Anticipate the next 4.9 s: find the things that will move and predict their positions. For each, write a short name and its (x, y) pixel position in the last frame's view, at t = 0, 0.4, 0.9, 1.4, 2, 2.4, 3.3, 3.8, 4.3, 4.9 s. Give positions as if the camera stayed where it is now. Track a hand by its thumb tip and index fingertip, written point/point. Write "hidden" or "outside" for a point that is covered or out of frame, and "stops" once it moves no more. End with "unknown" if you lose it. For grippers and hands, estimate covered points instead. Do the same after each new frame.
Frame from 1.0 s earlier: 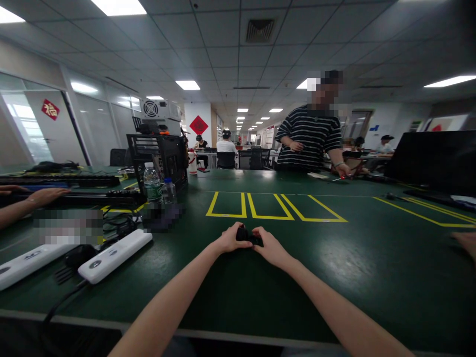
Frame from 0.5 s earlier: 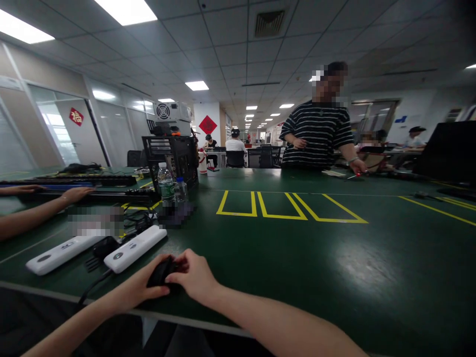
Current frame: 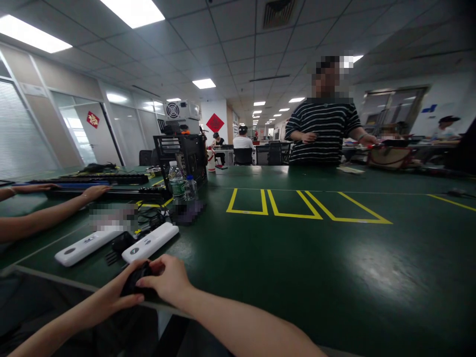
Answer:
black computer mouse: (137, 281) (213, 245) (271, 236) stops
left hand: (142, 291)/(148, 262) (220, 255)/(219, 234) (278, 252)/(277, 222) (276, 251)/(278, 225) stops
right hand: (137, 285)/(148, 268) (216, 242)/(213, 239) (277, 237)/(274, 228) (278, 236)/(275, 232) (276, 237)/(274, 232) (276, 234)/(274, 231) (274, 234)/(272, 230) (275, 234)/(273, 230) (275, 240)/(274, 231) (275, 241)/(273, 231)

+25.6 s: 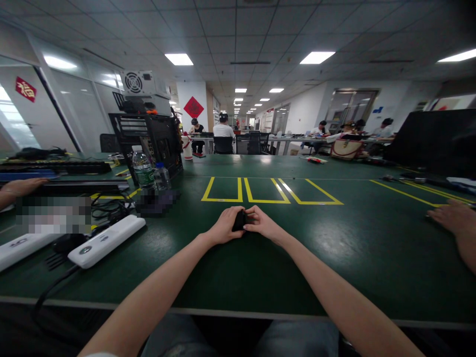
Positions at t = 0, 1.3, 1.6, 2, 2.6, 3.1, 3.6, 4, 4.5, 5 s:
black computer mouse: (239, 221) (239, 220) (239, 220) (239, 220) (239, 221) (240, 221) (235, 217) (237, 218) (188, 254) (104, 275)
black mouse cover: hidden hidden hidden hidden hidden hidden (251, 221) (253, 220) (201, 249) hidden
left hand: (243, 232)/(246, 211) (244, 232)/(247, 211) (244, 232)/(247, 211) (243, 232)/(246, 211) (243, 232)/(247, 211) (243, 232)/(246, 211) (242, 226)/(240, 208) (244, 227)/(240, 209) (190, 271)/(198, 237) (115, 280)/(122, 248)
right hand: (245, 227)/(246, 215) (244, 225)/(247, 215) (246, 217)/(246, 215) (244, 225)/(246, 215) (245, 222)/(246, 215) (245, 218)/(245, 214) (254, 217)/(252, 211) (249, 224)/(253, 215) (192, 266)/(194, 245) (104, 276)/(113, 260)

